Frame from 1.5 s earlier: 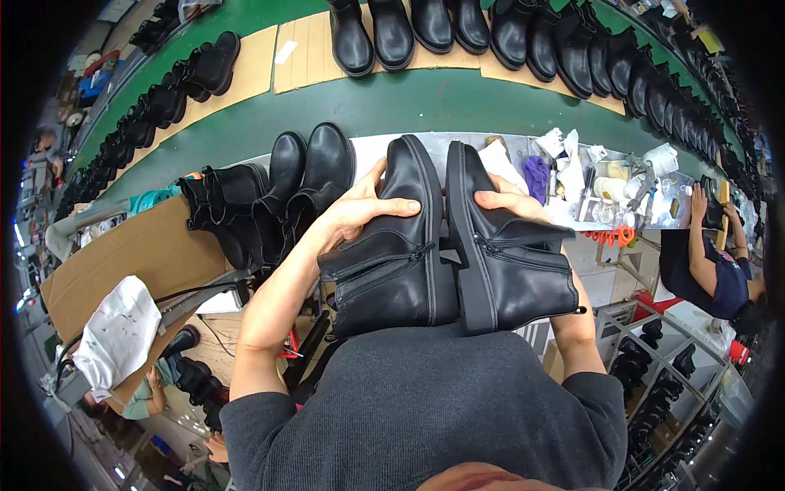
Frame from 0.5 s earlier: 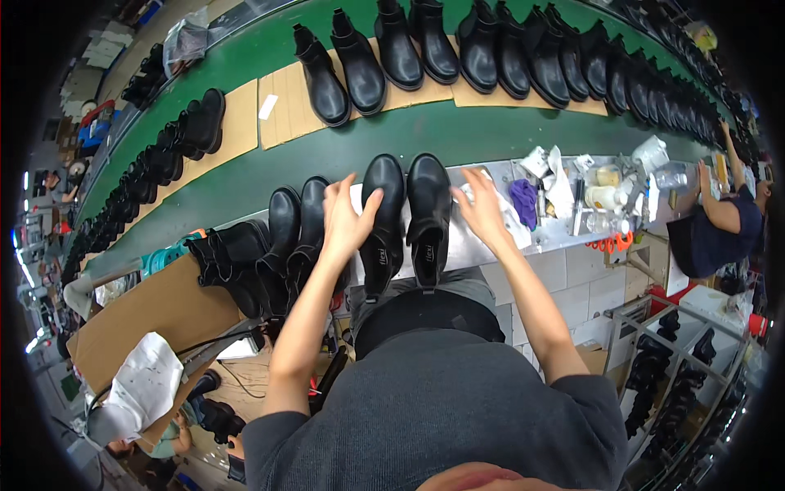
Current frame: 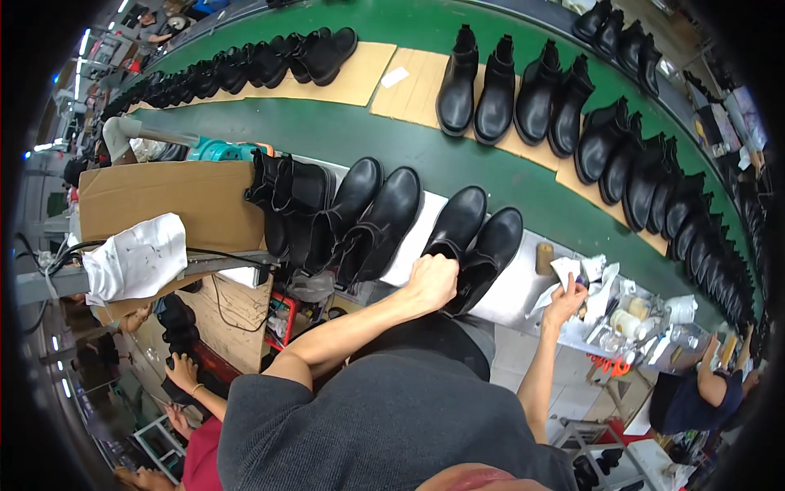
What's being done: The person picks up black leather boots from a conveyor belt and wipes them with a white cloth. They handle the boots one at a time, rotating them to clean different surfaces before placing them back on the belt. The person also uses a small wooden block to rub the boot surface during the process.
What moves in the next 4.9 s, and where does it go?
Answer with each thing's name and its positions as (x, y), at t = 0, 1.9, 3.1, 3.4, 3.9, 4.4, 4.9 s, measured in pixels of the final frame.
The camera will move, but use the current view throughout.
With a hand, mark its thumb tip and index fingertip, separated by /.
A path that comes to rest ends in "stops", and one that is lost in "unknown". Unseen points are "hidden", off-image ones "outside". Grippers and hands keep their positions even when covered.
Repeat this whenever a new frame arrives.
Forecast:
black leather ankle boot: (454, 231) (479, 220) (453, 198) (456, 225) (439, 242) (470, 238) (488, 171)
black leather ankle boot: (488, 258) (488, 258) (477, 259) (508, 258) (535, 279) (532, 259) (537, 196)
left hand: (451, 276)/(441, 276) (483, 273)/(490, 261) (435, 218)/(474, 233) (431, 212)/(456, 208) (458, 228)/(481, 236) (451, 238)/(459, 207) (446, 177)/(480, 182)
right hand: (562, 289)/(571, 273) (516, 250)/(524, 237) (540, 261)/(517, 247) (530, 267)/(528, 252) (545, 263)/(516, 263) (554, 251)/(561, 247) (556, 230)/(542, 217)

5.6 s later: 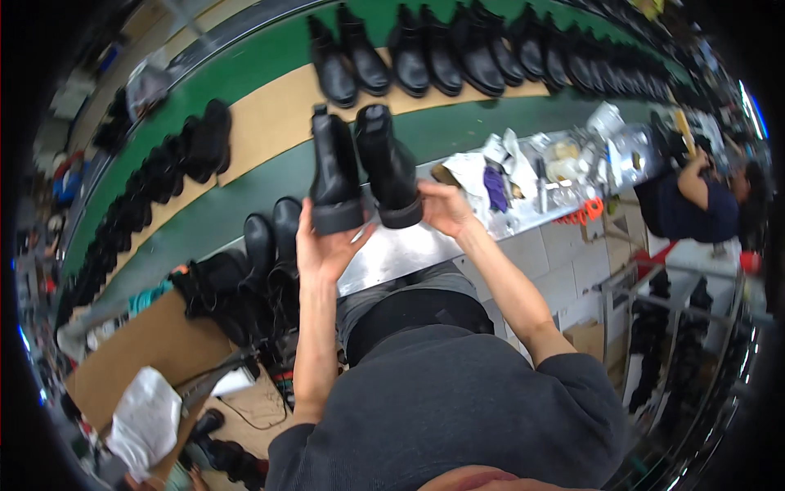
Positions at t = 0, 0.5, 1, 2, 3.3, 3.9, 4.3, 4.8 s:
black leather ankle boot: (335, 172) (334, 198) (354, 175) (346, 168) (345, 185) (328, 173) stops
black leather ankle boot: (388, 168) (414, 227) stops
stained white cloth: (467, 182) (468, 206) (509, 180) (551, 233) (350, 214) (322, 185) (328, 184) (334, 179)
left hand: (305, 199)/(344, 190) (300, 222)/(332, 215) (338, 209)/(310, 190) (344, 202)/(307, 176) (376, 218)/(315, 191) (359, 204)/(306, 185) stops
right hand: (419, 184)/(405, 179) (460, 180)/(469, 163) (536, 204)/(534, 185) (554, 231)/(565, 212) (369, 195)/(346, 162) (340, 178)/(325, 150) (348, 180)/(328, 152) (348, 173)/(332, 147)

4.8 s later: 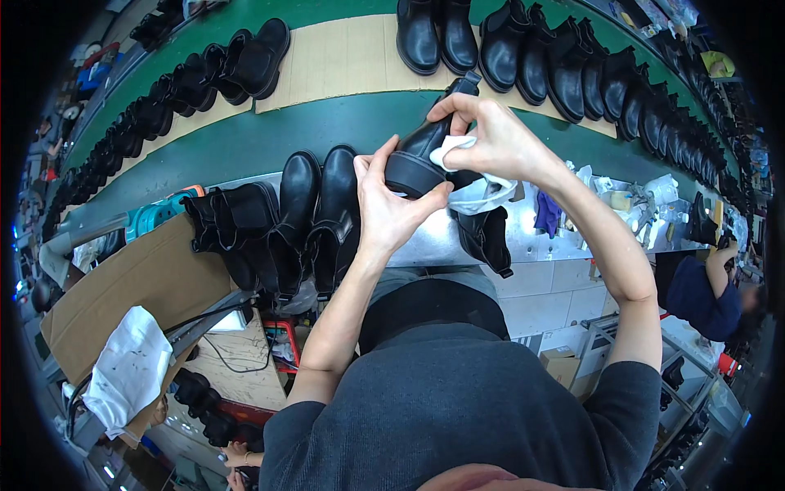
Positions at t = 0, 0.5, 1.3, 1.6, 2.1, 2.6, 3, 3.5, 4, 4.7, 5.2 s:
black leather ankle boot: (426, 145) (382, 130) (373, 130) (410, 141) (447, 163) (436, 143) (412, 138) (375, 130) (378, 121) (405, 197) (405, 197)
black leather ankle boot: (483, 233) (483, 233) (483, 233) (483, 233) (483, 233) (483, 233) (483, 233) (483, 233) (483, 233) (483, 233) (502, 174)
stained white cloth: (470, 176) (429, 166) (418, 165) (455, 170) (483, 183) (479, 193) (465, 187) (426, 170) (441, 183) (582, 259) (574, 276)
left hand: (446, 189)/(394, 144) (390, 167)/(367, 138) (382, 163)/(363, 140) (428, 188)/(383, 143) (467, 207)/(413, 155) (447, 190)/(395, 148) (433, 187)/(383, 150) (390, 175)/(355, 150) (387, 168)/(357, 144) (456, 286)/(428, 236) (494, 218)/(453, 168)
right hand: (453, 159)/(438, 119) (413, 156)/(376, 105) (399, 152)/(374, 107) (433, 156)/(422, 119) (459, 166)/(474, 142) (463, 166)/(472, 157) (439, 170)/(453, 155) (402, 161)/(406, 144) (418, 163)/(411, 138) (627, 251)/(621, 243) (605, 259)/(611, 248)

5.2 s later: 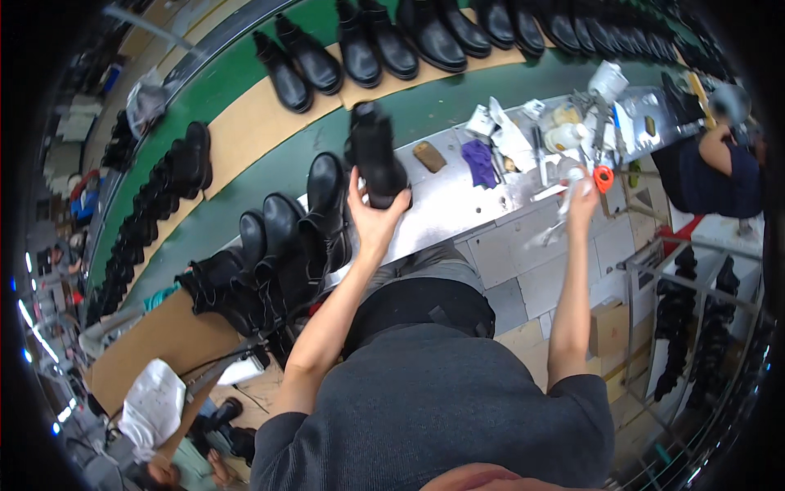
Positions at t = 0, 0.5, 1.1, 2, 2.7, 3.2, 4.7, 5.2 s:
black leather ankle boot: (374, 153) (397, 161) (375, 152) (368, 146) (373, 146) (351, 139) (385, 140) (392, 176)
stained white cloth: (552, 218) (451, 227) (424, 180) (422, 164) (427, 160) (401, 179) (542, 223) (459, 178)
clear plastic bottle: (572, 174) (550, 163) (550, 163) (550, 163) (550, 163) (550, 163) (574, 173) (559, 162)
left hand: (407, 195)/(356, 170) (424, 211)/(385, 178) (427, 200)/(371, 167) (431, 190)/(374, 165) (437, 189)/(380, 162) (387, 185)/(358, 162) (327, 123)/(342, 124) (365, 133)/(377, 141)
right hand: (575, 185)/(578, 170) (444, 194)/(424, 143) (413, 173)/(397, 135) (409, 161)/(395, 126) (415, 158)/(404, 126) (394, 166)/(358, 123) (574, 182)/(575, 167) (412, 161)/(413, 147)

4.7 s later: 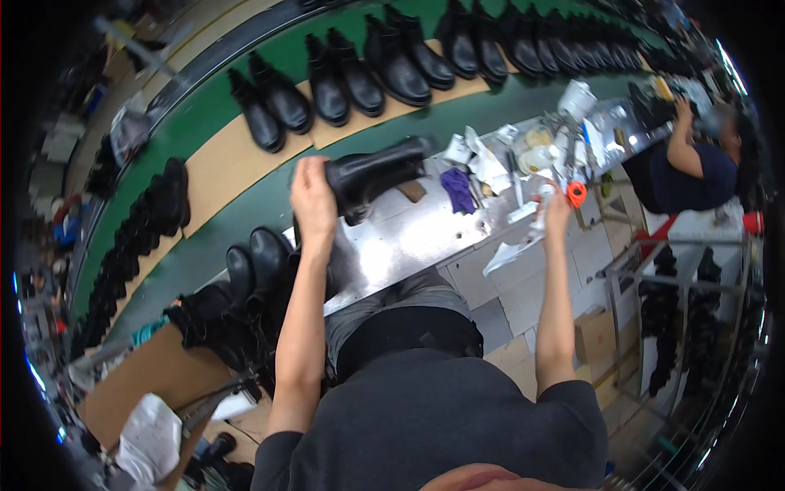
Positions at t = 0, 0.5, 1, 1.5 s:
black leather ankle boot: (368, 178) (390, 210) (383, 228) (372, 250)
stained white cloth: (518, 242) (439, 210) (421, 222) (419, 268)
clear plastic bottle: (545, 190) (530, 183) stops
left hand: (311, 162)/(324, 162) (348, 171)/(358, 178) (350, 195)/(359, 197) (347, 227)/(354, 224)
right hand: (545, 199)/(545, 184) (395, 197)/(394, 183) (378, 205)/(387, 205) (371, 243)/(383, 240)

